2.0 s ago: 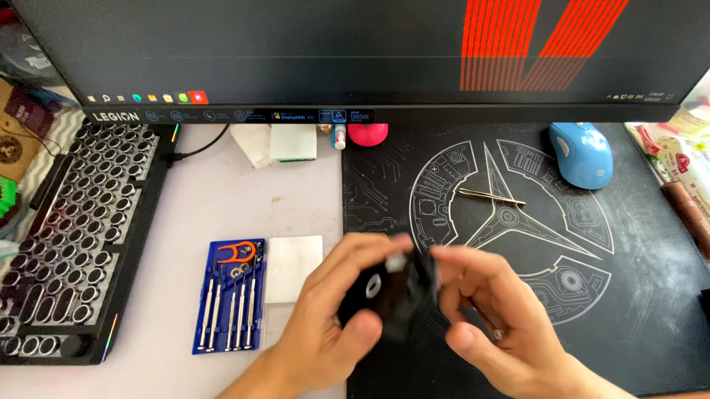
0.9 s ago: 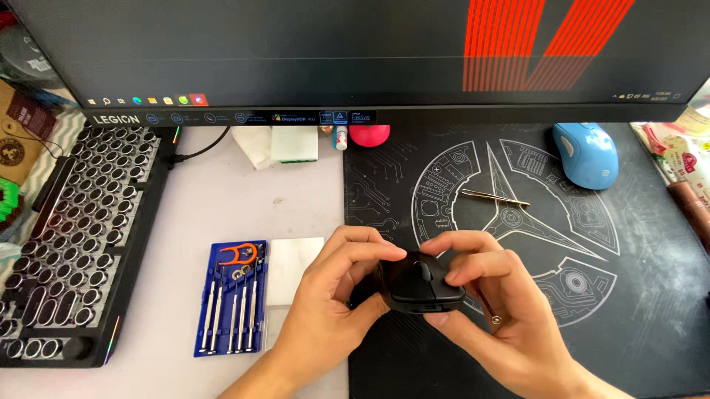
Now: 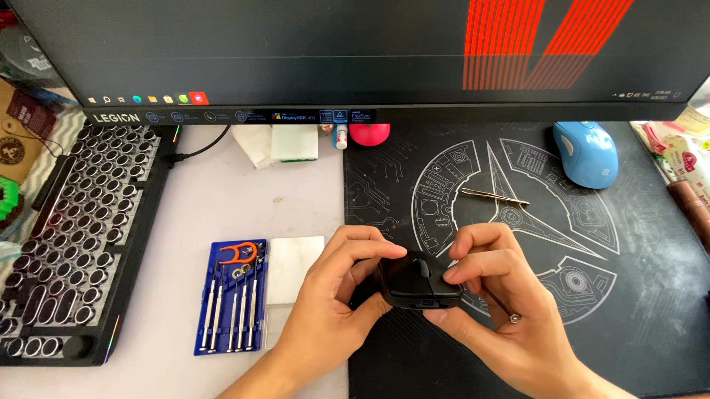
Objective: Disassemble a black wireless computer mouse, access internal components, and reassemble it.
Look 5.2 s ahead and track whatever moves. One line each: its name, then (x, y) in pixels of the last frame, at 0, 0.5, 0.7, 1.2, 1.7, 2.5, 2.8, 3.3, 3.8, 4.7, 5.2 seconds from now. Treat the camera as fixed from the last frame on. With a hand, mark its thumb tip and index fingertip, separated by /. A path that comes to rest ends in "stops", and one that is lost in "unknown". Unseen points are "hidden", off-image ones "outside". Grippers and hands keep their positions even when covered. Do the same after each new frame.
black wireless mouse: (418, 280) (419, 278) (419, 278) (431, 296) (432, 295) (426, 288) (427, 290) (425, 285) (424, 286) (419, 267) (398, 264)
small silver precision screwdriver: (503, 306) (498, 304) (500, 304) (499, 310) (498, 307) (507, 307) (494, 299) (495, 299) (498, 306) (487, 281) (486, 258)
left hand: (398, 289)/(402, 253) (401, 289)/(403, 252) (402, 290)/(403, 252) (399, 303)/(419, 265) (405, 301)/(417, 267) (401, 294)/(394, 241) (404, 295)/(394, 241) (405, 294)/(390, 238) (403, 295)/(389, 238) (411, 298)/(394, 236) (400, 283)/(384, 245)
right hand: (432, 314)/(449, 280) (432, 311)/(449, 277) (433, 310)/(448, 276) (423, 328)/(422, 287) (423, 329)/(437, 263) (432, 350)/(433, 278) (423, 345)/(422, 266) (426, 351)/(422, 262) (434, 370)/(424, 266) (425, 316)/(431, 240) (482, 231)/(459, 223)

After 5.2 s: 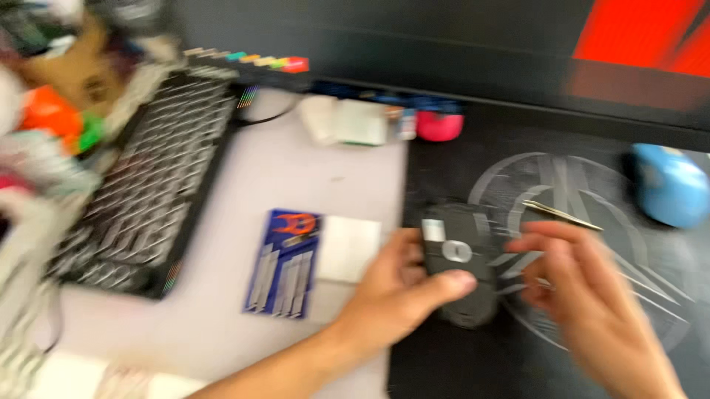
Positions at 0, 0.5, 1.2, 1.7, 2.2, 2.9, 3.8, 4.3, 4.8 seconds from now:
black wireless mouse: (458, 263) (495, 335) (461, 337) (454, 343) (459, 342) (472, 323) stops
small silver precision screwdriver: (551, 277) (546, 260) (375, 275) (370, 278) (374, 275) (539, 256) (526, 263) (533, 267) (527, 275)
left hand: (463, 281)/(442, 241) (468, 382)/(491, 331) (447, 375)/(476, 325) (442, 374)/(468, 327) (447, 377)/(472, 332) (481, 338)/(480, 278) (490, 344)/(488, 273) (493, 349)/(479, 259) (486, 347)/(474, 255)
right hand: (550, 248)/(523, 236) (555, 232)/(552, 218) (389, 268)/(382, 260) (381, 272)/(376, 266) (387, 268)/(379, 262) (560, 258)/(550, 242) (537, 265)/(529, 252) (539, 267)/(537, 260) (535, 279)/(529, 271)

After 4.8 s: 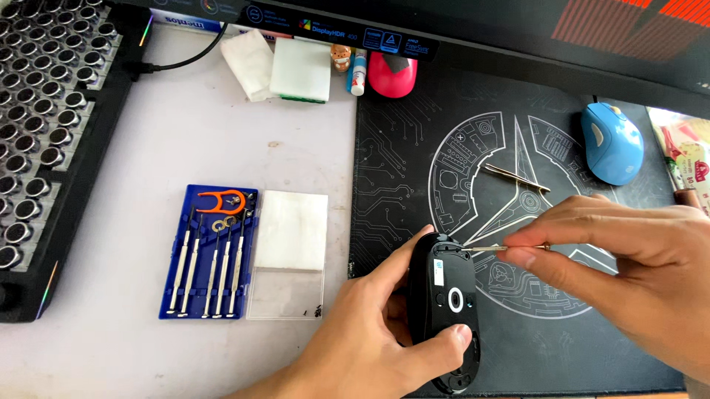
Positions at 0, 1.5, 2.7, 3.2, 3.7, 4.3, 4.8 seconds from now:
black wireless mouse: (445, 310) (448, 317) (448, 316) (448, 317) (446, 309) (358, 210) (281, 168)
small silver precision screwdriver: (501, 248) hidden (498, 252) (503, 252) (503, 220) (502, 182) (319, 275)
left hand: (461, 335)/(440, 227) (463, 342)/(424, 216) (465, 341)/(428, 216) (465, 340)/(426, 218) (463, 329)/(420, 219) (366, 229)/(367, 166) (282, 166)/(299, 143)
right hand: (510, 253)/(503, 244) (484, 254)/(556, 280) (490, 258)/(514, 267) (482, 260)/(487, 258) (464, 236)/(467, 204) (489, 190)/(525, 161) (320, 278)/(344, 248)

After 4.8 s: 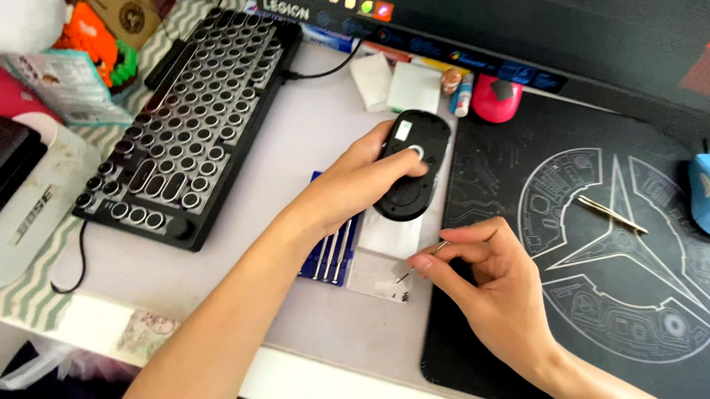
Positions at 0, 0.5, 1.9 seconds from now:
black wireless mouse: (412, 164) (413, 165) (505, 270)
small silver precision screwdriver: (423, 260) (419, 283) (628, 244)
left hand: (419, 161)/(425, 147) (426, 151)/(431, 151) (492, 256)/(530, 209)
right hand: (423, 262)/(449, 241) (414, 289)/(438, 276) (635, 243)/(695, 230)

